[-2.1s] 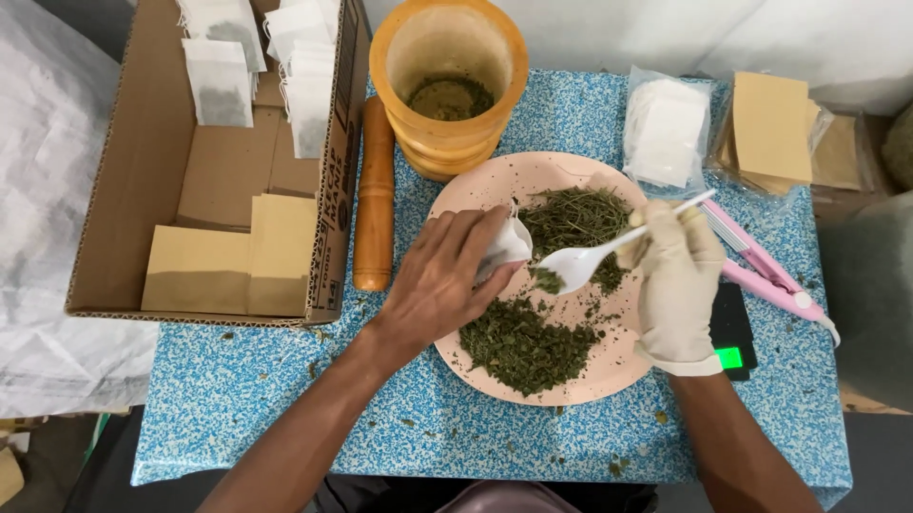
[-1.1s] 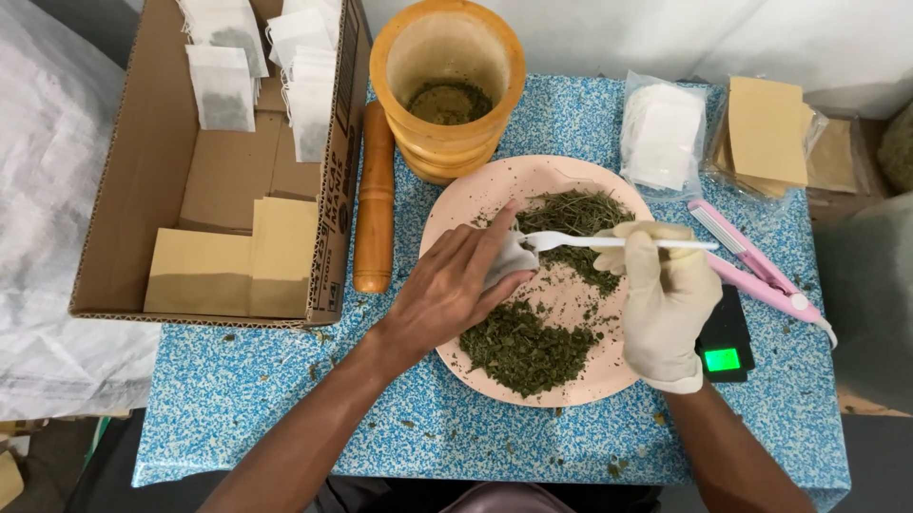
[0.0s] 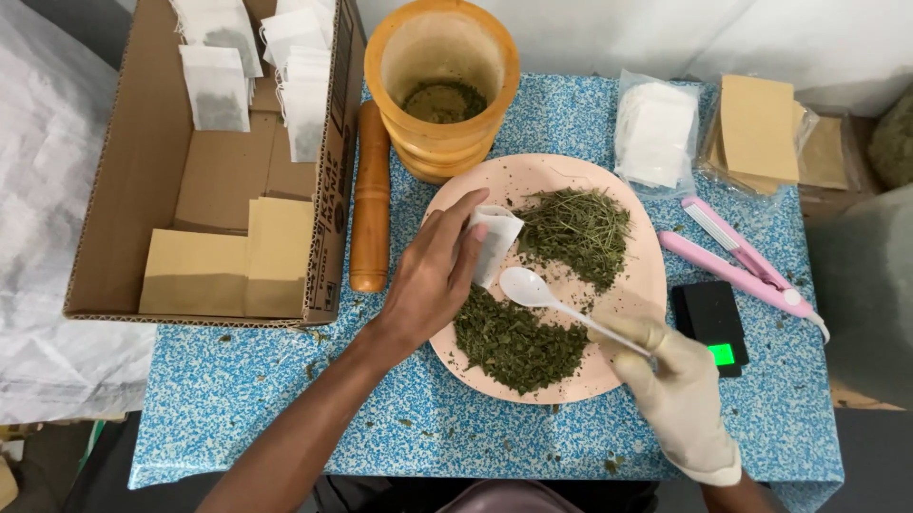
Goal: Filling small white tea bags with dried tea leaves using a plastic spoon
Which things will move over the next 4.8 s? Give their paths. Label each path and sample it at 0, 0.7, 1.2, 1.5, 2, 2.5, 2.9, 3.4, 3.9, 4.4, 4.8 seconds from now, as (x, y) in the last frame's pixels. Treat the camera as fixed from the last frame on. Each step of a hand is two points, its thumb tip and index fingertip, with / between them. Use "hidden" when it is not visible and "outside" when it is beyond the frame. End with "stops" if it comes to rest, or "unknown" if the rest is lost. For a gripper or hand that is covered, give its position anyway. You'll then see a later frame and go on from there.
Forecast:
small white drawstring tea bag: (492, 242) (524, 255) (535, 252) (529, 246) (548, 242) (532, 240) (525, 238) (526, 240) (528, 246) (518, 244) (510, 260)
left hand: (480, 236)/(482, 192) (505, 263)/(513, 233) (516, 250)/(515, 256) (500, 246)/(499, 258) (524, 269)/(516, 258) (522, 270)/(507, 266) (523, 265)/(514, 257) (517, 271)/(516, 256) (511, 262)/(505, 269) (500, 239)/(492, 270) (518, 270)/(505, 235)
right hand: (613, 354)/(600, 322) (526, 258)/(524, 243) (549, 248)/(552, 236) (529, 268)/(532, 256) (527, 270)/(533, 256) (529, 260)/(534, 259) (534, 261)/(542, 254) (535, 265)/(538, 261) (526, 269)/(530, 261) (540, 257)/(537, 250) (546, 263)/(544, 249)

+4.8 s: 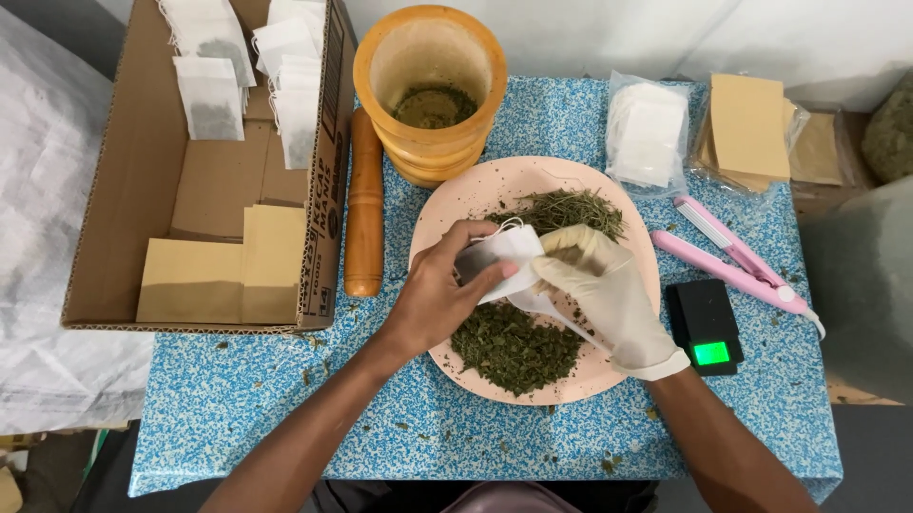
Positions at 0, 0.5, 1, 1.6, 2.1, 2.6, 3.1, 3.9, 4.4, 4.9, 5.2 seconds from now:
white plastic spoon: (565, 319) (565, 319) (569, 300) (575, 277) (559, 284) (562, 274) (549, 278) (544, 275) hidden hidden hidden
small white drawstring tea bag: (501, 262) (488, 254) (478, 252) (479, 260) (488, 277) (501, 260) (505, 270) (501, 268) (499, 275) (501, 273) (500, 282)
left hand: (508, 272)/(495, 238) (489, 249)/(487, 231) (468, 225)/(483, 232) (477, 243)/(490, 241) (490, 254)/(506, 235) (485, 254)/(486, 224) (491, 259)/(496, 229) (487, 249)/(492, 233) (490, 259)/(494, 261) (486, 258)/(493, 265) (482, 267)/(486, 267)
right hand: (537, 265)/(535, 250) (550, 291)/(560, 289) (559, 308)/(564, 300) (568, 295)/(559, 276) (554, 304)/(550, 283) (555, 292)/(554, 266) (546, 294)/(540, 271) (552, 283)/(542, 262) (541, 297)/(530, 275) (548, 279)/(535, 264) (541, 296)/(529, 282)

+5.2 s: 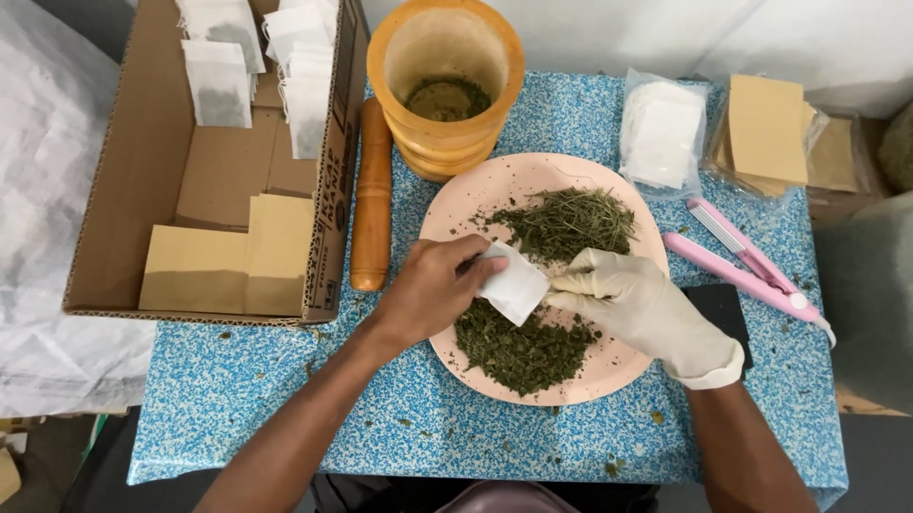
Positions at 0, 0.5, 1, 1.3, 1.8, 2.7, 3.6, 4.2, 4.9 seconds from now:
white plastic spoon: hidden (565, 294) (561, 282) (559, 295) (568, 299) (588, 295) (579, 299) (566, 287) (584, 287)
small white drawstring tea bag: (511, 281) (511, 281) (511, 270) (508, 280) (498, 275) (487, 263) (493, 261) (500, 266) (490, 257)
left hand: (493, 264)/(497, 265) (493, 268)/(499, 267) (496, 258)/(499, 266) (493, 269)/(500, 273) (488, 255)/(489, 264) (483, 239)/(459, 262) (483, 244)/(481, 256) (489, 256)/(498, 248) (491, 250)/(487, 253)
right hand: (552, 296)/(540, 282) (564, 303)/(554, 292) (560, 285)/(548, 271) (566, 303)/(554, 291) (573, 303)/(559, 294) (592, 315)/(579, 289) (566, 309)/(560, 292) (557, 298)/(549, 278) (585, 307)/(569, 280)

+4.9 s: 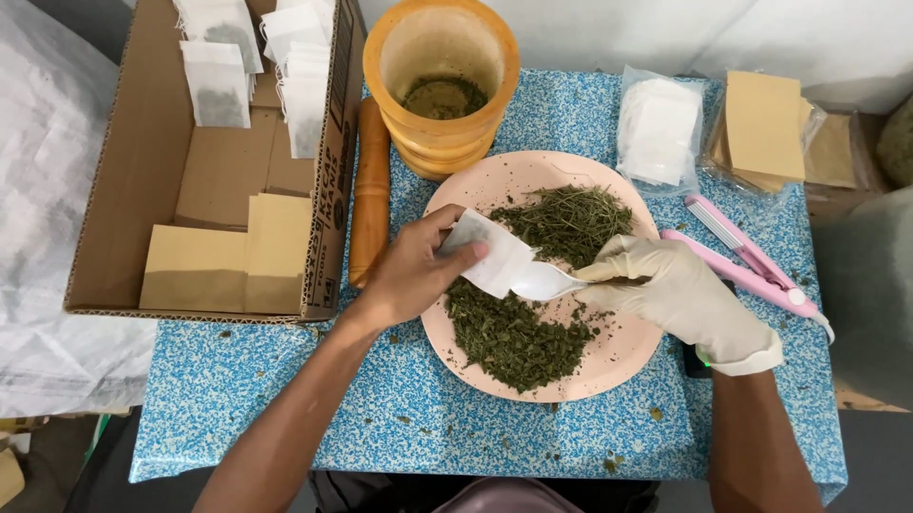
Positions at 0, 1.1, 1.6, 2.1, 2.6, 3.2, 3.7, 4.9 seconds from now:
white plastic spoon: (582, 284) (580, 292) (565, 289) (566, 291) (564, 298) (564, 295) (570, 296) (558, 265)
left hand: (489, 247)/(485, 250) (494, 255)/(458, 266) (494, 268)/(495, 258) (494, 269)/(491, 259) (483, 262)/(482, 257) (491, 267)/(492, 255) (478, 263)/(479, 252) (491, 252)/(488, 252)
right hand: (583, 304)/(567, 276) (583, 313)/(567, 283) (559, 305)/(548, 286) (557, 305)/(550, 287) (554, 306)/(546, 297) (560, 310)/(549, 292) (566, 307)/(559, 293) (556, 274)/(551, 251)

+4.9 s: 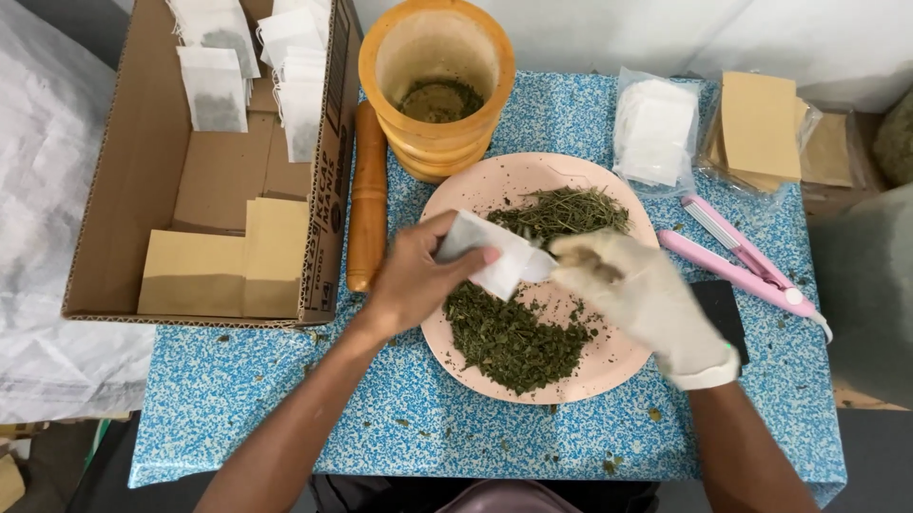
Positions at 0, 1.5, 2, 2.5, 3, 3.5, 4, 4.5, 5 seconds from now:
small white drawstring tea bag: (485, 254) (549, 236) (541, 240) (530, 246) stops
left hand: (487, 254)/(484, 254) (517, 275)/(525, 265) (521, 278)/(522, 280) (526, 283)/(532, 275) (524, 281)/(530, 266) (520, 277)/(532, 255) (520, 281)/(514, 271) (521, 275)/(513, 277) (522, 275)/(524, 269)
right hand: (551, 276)/(547, 253) (555, 261)/(558, 247) (540, 271)/(547, 265) (532, 280)/(539, 276) (528, 273)/(529, 278) (514, 292)/(524, 286) (525, 286)/(538, 281) (532, 265)/(530, 266) (528, 266)/(538, 268)

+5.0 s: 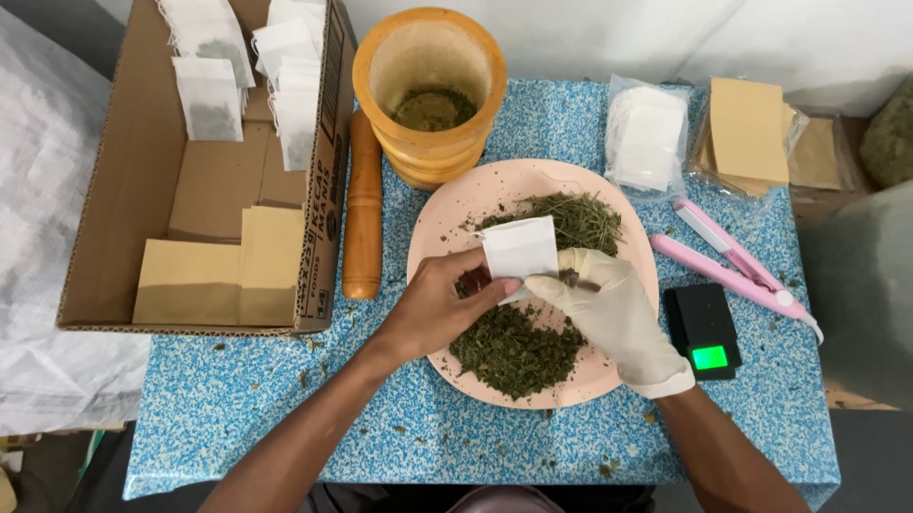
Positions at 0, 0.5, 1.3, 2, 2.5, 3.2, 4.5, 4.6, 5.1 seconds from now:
small white drawstring tea bag: (521, 255) (520, 261) (724, 305) (738, 303) (535, 328) (508, 272) (528, 283) (528, 281) (523, 274)
left hand: (516, 281)/(518, 275) (513, 280)/(513, 280) (511, 294)/(519, 282) (504, 284)/(512, 278) (521, 325)/(539, 315) (508, 280)/(505, 265) (524, 300)/(521, 291) (523, 303)/(521, 294) (516, 301)/(500, 294)
right hand: (522, 272)/(532, 274) (526, 285)/(534, 277) (760, 281)/(756, 269) (764, 303)/(810, 284) (568, 353)/(560, 321) (738, 350)/(739, 322) (542, 266)/(544, 241) (538, 272)/(538, 257) (545, 272)/(544, 259)

